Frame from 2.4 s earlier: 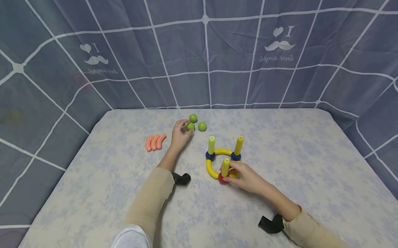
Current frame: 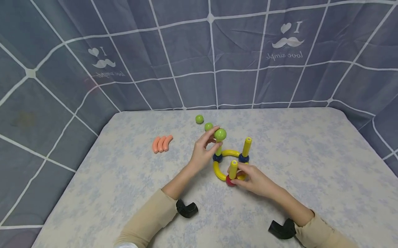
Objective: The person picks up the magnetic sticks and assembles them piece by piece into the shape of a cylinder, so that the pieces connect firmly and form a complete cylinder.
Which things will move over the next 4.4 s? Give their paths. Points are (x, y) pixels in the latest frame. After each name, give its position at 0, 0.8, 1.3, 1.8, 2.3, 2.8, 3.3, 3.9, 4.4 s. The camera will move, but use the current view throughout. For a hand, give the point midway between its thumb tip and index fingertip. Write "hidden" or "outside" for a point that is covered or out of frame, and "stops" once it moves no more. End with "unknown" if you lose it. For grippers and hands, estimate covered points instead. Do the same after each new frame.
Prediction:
yellow magnetic ring base with three upright sticks: (231, 161) (231, 162) (232, 162) (234, 159) (236, 156) stops
green magnetic ball: (220, 134) (218, 136) (218, 136) (223, 130) (233, 123) (236, 123) (240, 122) (244, 121) (245, 121)
left hand: (218, 136) (214, 143) (215, 167) (218, 162) (220, 154) (218, 158) (222, 160) (222, 156) (219, 151)
right hand: (228, 178) (244, 168) (245, 154) (246, 157) (249, 163) (249, 164) (249, 166) stops

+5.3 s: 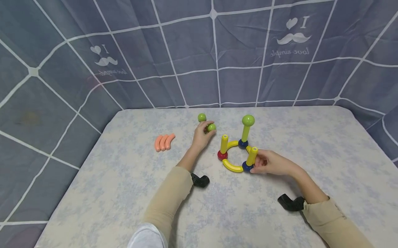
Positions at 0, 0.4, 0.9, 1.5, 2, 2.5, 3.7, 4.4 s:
green magnetic ball: (212, 128) (216, 127) (223, 132) (222, 132) (222, 132) (226, 140) (229, 142) (229, 142)
pink curved magnetic stick: (169, 141) (169, 141) (169, 141) (169, 141) (169, 141) (169, 141) (170, 138) (178, 140)
left hand: (213, 126) (215, 125) (223, 131) (223, 139) (224, 152) (228, 160) (172, 133) (176, 140)
right hand: (251, 169) (251, 168) (250, 168) (250, 168) (251, 163) (243, 144) (230, 144) (229, 144)

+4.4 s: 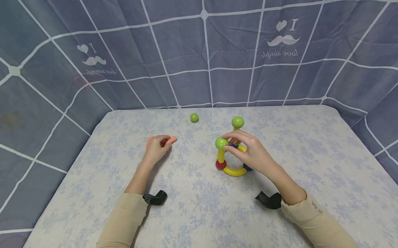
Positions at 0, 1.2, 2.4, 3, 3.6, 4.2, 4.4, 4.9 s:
green magnetic ball: (238, 123) (238, 123) (237, 122) (238, 123) (238, 122) (247, 123) (249, 125) (254, 131)
green magnetic ball: (221, 143) (222, 144) (222, 144) (222, 144) (222, 144) (217, 127) (218, 124) (225, 119)
pink curved magnetic stick: (170, 141) (215, 130) (223, 129) (223, 129) (223, 128) (230, 120) (233, 119) (241, 120)
left hand: (169, 140) (215, 125) (223, 126) (215, 147) (221, 162) (215, 148) (215, 145) (220, 140)
right hand: (221, 145) (222, 146) (238, 130) (242, 126) (242, 147) (242, 148) (244, 146) (246, 151)

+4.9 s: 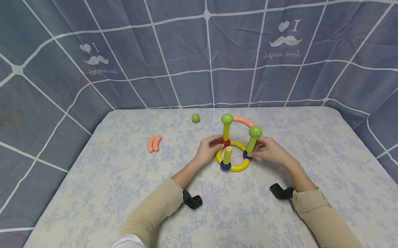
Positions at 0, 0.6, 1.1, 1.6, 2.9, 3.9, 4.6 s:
green magnetic ball: (195, 118) (196, 118) (198, 123) (207, 128) (225, 146) stops
left hand: (222, 140) (196, 117) (197, 122) (205, 128) (224, 146) (189, 140) (159, 139)
right hand: (247, 152) (247, 154) (247, 154) (247, 154) (256, 134) (226, 148) (227, 148)

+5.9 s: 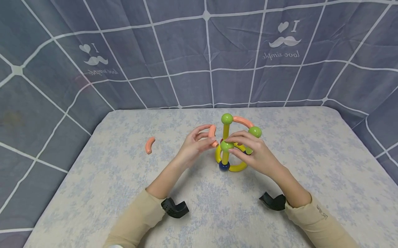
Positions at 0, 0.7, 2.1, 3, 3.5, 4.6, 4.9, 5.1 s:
yellow magnetic ring base with three upright sticks: (233, 154) (233, 154) (234, 153) (225, 153) (219, 152) stops
green magnetic ball: (255, 132) (255, 132) (255, 133) (243, 145) (225, 147) stops
green magnetic ball: (227, 118) (227, 118) (227, 120) (233, 120) (234, 123) stops
green magnetic ball: (226, 145) (226, 145) (226, 144) (210, 134) (204, 126) stops
pink curved magnetic stick: (243, 121) (243, 121) (243, 122) (245, 129) (239, 137) (236, 143) stops
pink curved magnetic stick: (212, 134) (218, 131) (218, 131) (218, 122) stops
left hand: (211, 132) (216, 127) (225, 162) (211, 154) (204, 146) (149, 139) stops
right hand: (227, 148) (226, 148) (248, 147) (238, 167) (224, 171) (235, 137) (227, 147) (225, 149)

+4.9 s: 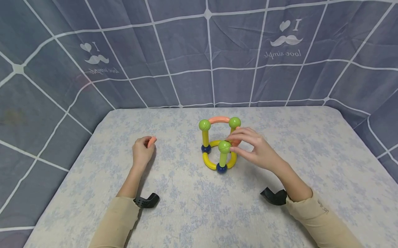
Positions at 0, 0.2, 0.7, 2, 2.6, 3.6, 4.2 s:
pink curved magnetic stick: (151, 142) (153, 141) (179, 143) (202, 153) (204, 144) (207, 140) (208, 140)
left hand: (150, 141) (151, 140) (179, 142) (204, 144) (201, 138) stops

